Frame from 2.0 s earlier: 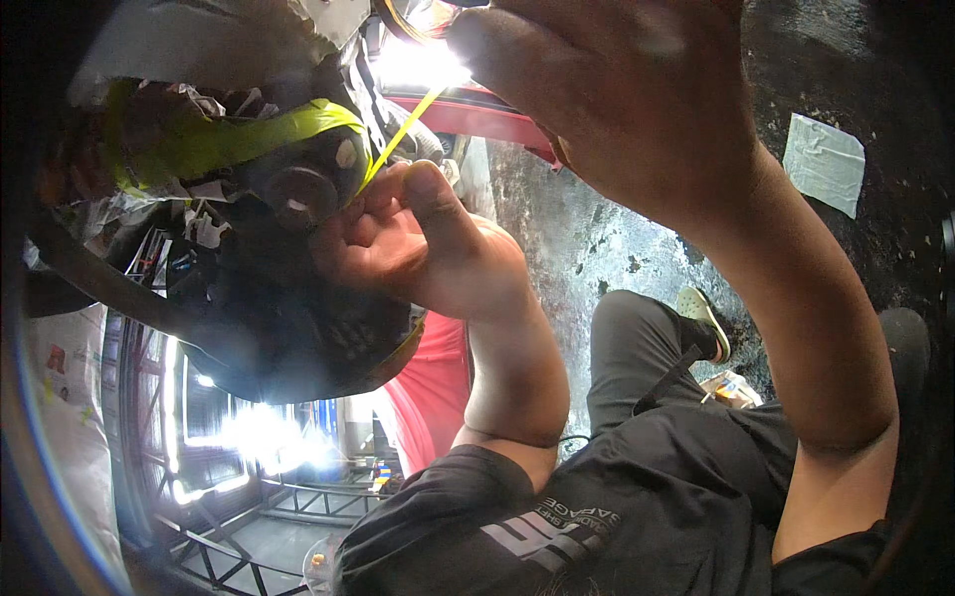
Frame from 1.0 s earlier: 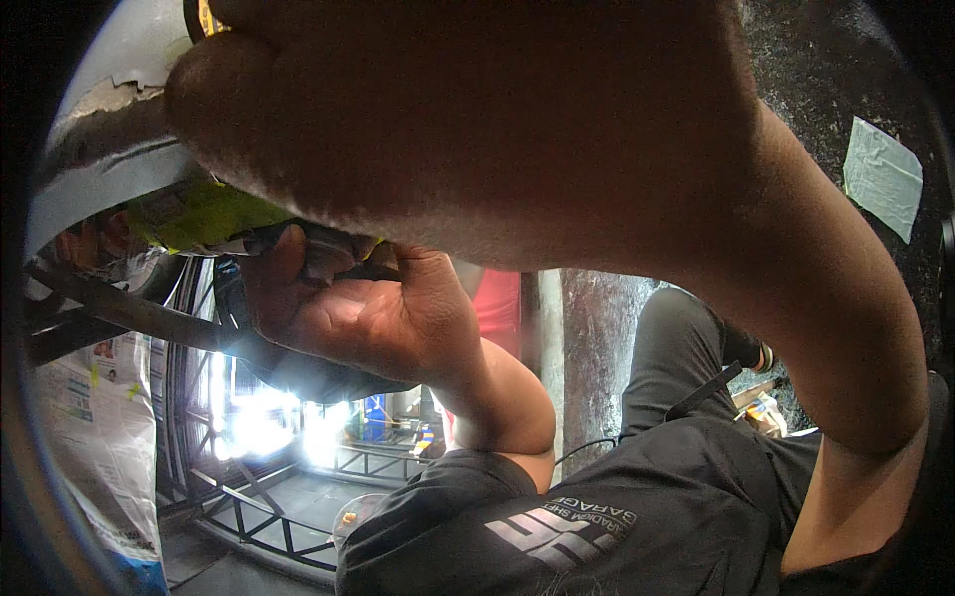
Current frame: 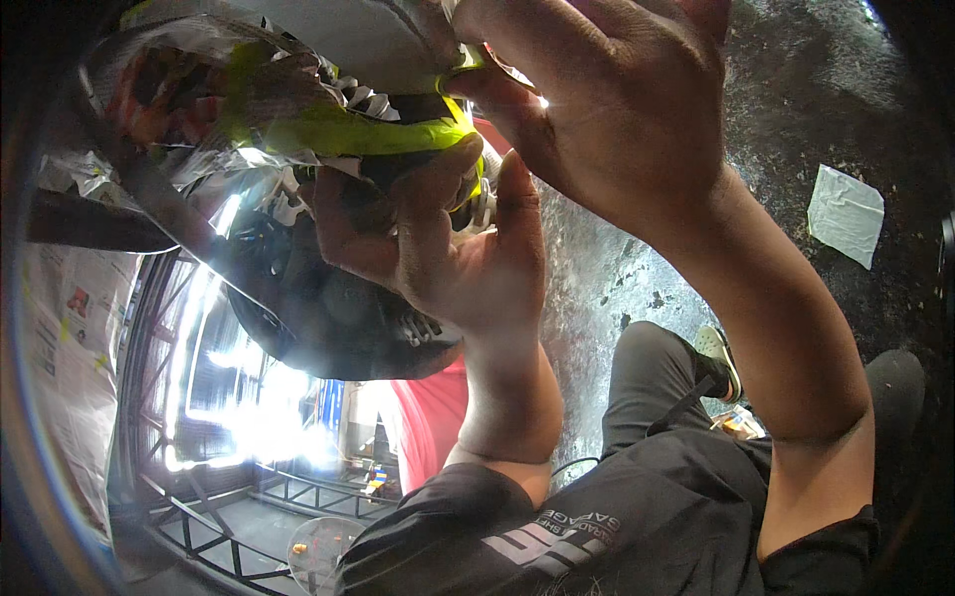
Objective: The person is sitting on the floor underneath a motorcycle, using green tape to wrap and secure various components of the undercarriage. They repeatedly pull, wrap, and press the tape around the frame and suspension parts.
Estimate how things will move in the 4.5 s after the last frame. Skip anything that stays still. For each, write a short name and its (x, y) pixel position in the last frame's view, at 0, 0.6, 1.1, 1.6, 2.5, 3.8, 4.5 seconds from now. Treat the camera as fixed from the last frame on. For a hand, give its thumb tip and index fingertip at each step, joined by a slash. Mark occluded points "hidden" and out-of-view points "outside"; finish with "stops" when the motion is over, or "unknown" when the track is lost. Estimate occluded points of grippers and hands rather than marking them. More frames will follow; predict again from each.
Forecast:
roll of green masking tape: (489, 54) hidden hidden (575, 7) (476, 61) (385, 58) (352, 70)
left hand: (517, 154)/(468, 150) (533, 264)/(455, 266) (329, 202)/(384, 146) (330, 109)/(345, 45) (384, 74)/(364, 16) (300, 83)/(280, 43) (280, 92)/(264, 56)
right hand: (473, 31)/(509, 48) (467, 43)/(494, 64) (476, 46)/(494, 59) (487, 69)/(551, 70) (478, 110)/outside (585, 172)/(583, 81) (484, 181)/(442, 113)

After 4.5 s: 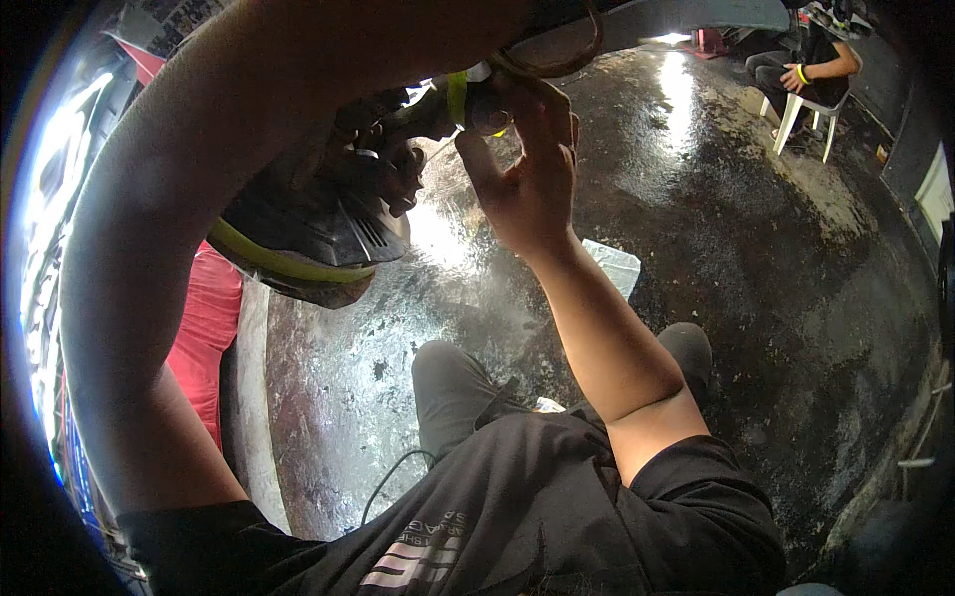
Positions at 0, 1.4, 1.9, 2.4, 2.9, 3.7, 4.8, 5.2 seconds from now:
roll of green masking tape: (548, 33) (535, 10) (543, 40) (571, 41) (581, 44) (656, 284) (576, 289) (600, 264)
left hand: outside outside (526, 59)/outside (505, 65)/(497, 33) (511, 41)/(510, 35) (586, 270)/(589, 239) (560, 284)/(523, 224) (499, 137)/(420, 97)
right hand: (460, 137)/(492, 80) (443, 118)/(490, 53) (455, 125)/(486, 58) (480, 135)/(493, 56) (468, 132)/(489, 65) (504, 127)/(533, 50) (559, 328)/(575, 310) (589, 280)/(597, 290)

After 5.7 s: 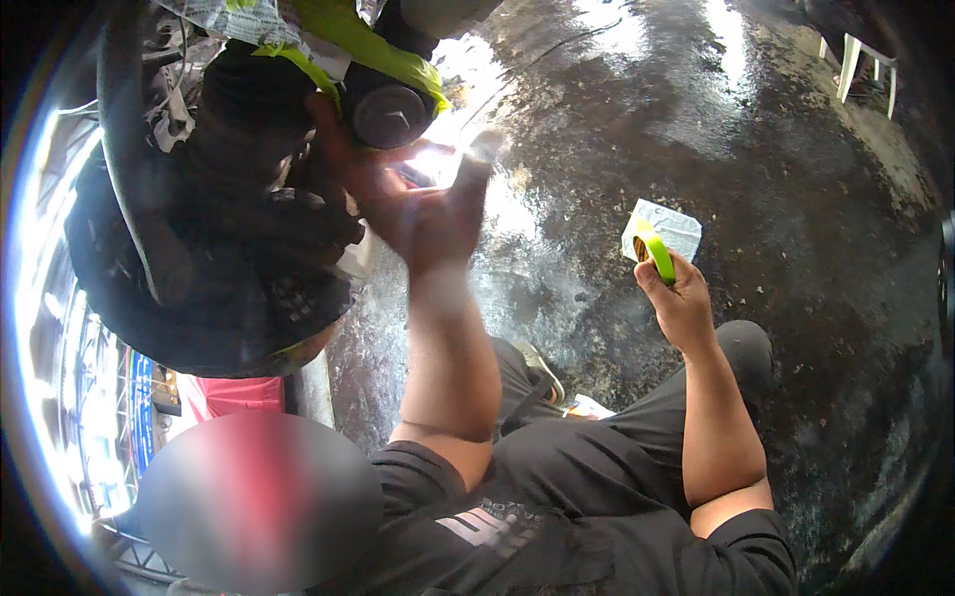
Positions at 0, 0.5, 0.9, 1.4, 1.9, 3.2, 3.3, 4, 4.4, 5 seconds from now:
roll of green masking tape: (654, 255) (656, 260) (652, 259) (651, 253) (526, 244) (518, 295) (511, 290) (473, 191) (474, 197) (521, 229)
left hand: (484, 120)/(319, 102) (477, 108)/(334, 97) (413, 130)/(361, 102) (576, 251)/(518, 211) (535, 257)/(546, 257) (556, 355)/(537, 326) (559, 351)/(534, 324) (493, 232)/(495, 230) (483, 194)/(478, 191) (492, 191)/(496, 189)
right hand: (639, 264)/(645, 275) (638, 263)/(642, 271) (637, 261)/(639, 267) (628, 272)/(639, 271) (584, 279)/(565, 245) (532, 311)/(521, 258) (528, 315)/(521, 272) (433, 45)/(447, 32) (496, 17)/(517, 2) (400, 61)/(394, 41)

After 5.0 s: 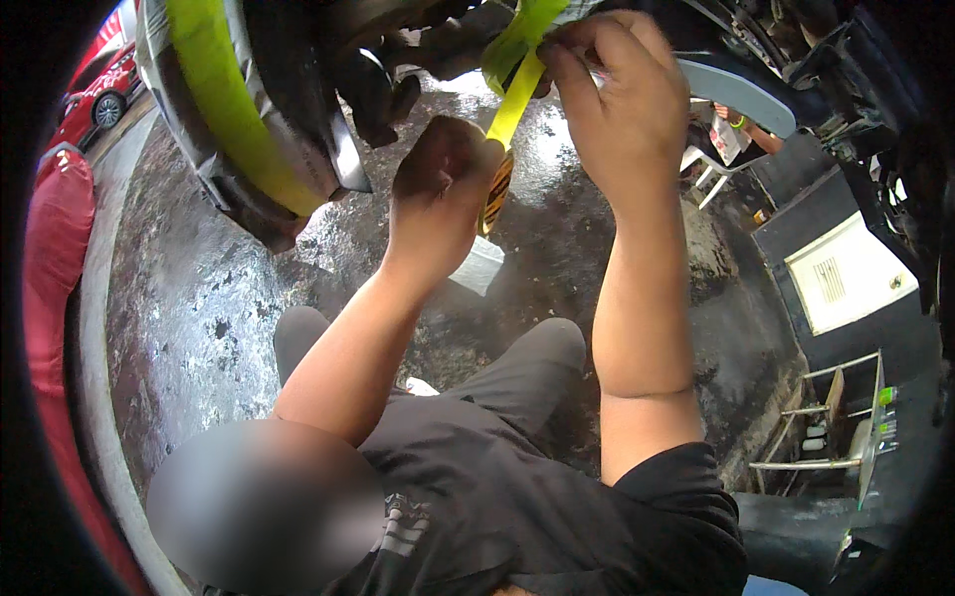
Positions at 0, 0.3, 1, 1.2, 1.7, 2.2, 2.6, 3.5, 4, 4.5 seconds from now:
roll of green masking tape: (494, 189) (494, 168) (505, 156) (507, 154) (512, 146) (509, 152) (509, 148) (511, 162) (512, 163) (511, 170)
left hand: (490, 154)/(481, 154) (480, 118)/(475, 124) (499, 116)/(487, 110) (500, 119)/(489, 112) (498, 115)/(488, 105) (516, 112)/(486, 126) (504, 98)/(484, 117) (485, 85)/(489, 95) (484, 91)/(486, 102) (499, 97)/(500, 101)
right hand: (555, 50)/(563, 39) (572, 44)/(566, 26) (568, 26)/(564, 14) (574, 28)/(578, 21) (573, 34)/(582, 24) (561, 56)/(580, 46) (554, 46)/(578, 37) (561, 36)/(582, 24) (552, 44)/(574, 29) (571, 19)/(587, 5)

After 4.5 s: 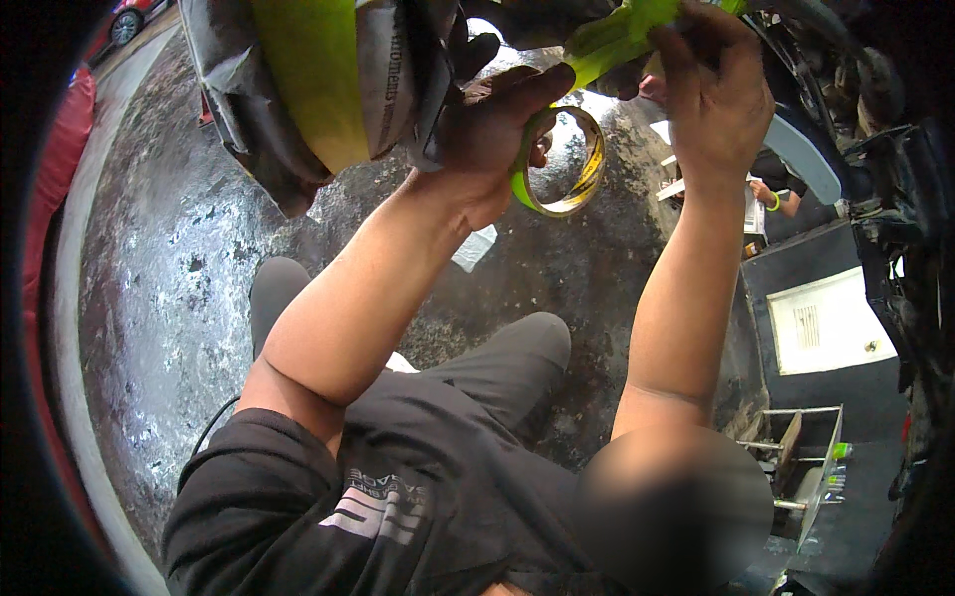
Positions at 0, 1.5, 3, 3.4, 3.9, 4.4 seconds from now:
roll of green masking tape: (558, 161) (556, 134) (565, 160) (544, 178) (505, 164) (509, 160)
left hand: (568, 82)/(562, 85) (552, 90)/(546, 86) (569, 100)/(565, 122) (541, 93)/(549, 111) (511, 89)/(519, 91) (524, 96)/(541, 91)
right hand: (669, 27)/(687, 20) (628, 50)/(651, 20) (605, 119)/(643, 90) (601, 101)/(627, 92) (560, 100)/(548, 90) (559, 102)/(553, 95)

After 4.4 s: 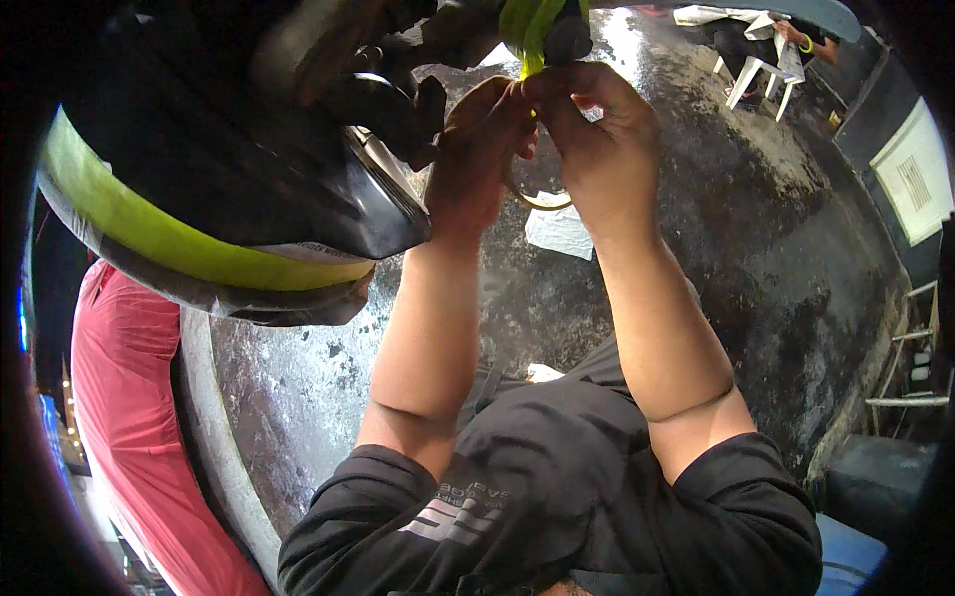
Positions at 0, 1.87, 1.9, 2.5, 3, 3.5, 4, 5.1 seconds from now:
roll of green masking tape: (540, 161) (572, 135) (572, 135) (606, 110) (607, 100) (615, 94) (625, 83) (616, 42)
left hand: (515, 98)/(532, 82) (541, 77)/(551, 70) (540, 80)/(550, 72) (550, 74)/(549, 56) (537, 64)/(517, 44) (515, 59)/(492, 44) (497, 57)/(474, 43) (545, 48)/outside
right hand: (542, 89)/(534, 85) (560, 116)/(562, 81) (559, 116)/(560, 80) (568, 86)/(570, 57) (599, 66)/(595, 45) (605, 69)/(595, 42) (582, 70)/(580, 32) (614, 18)/outside

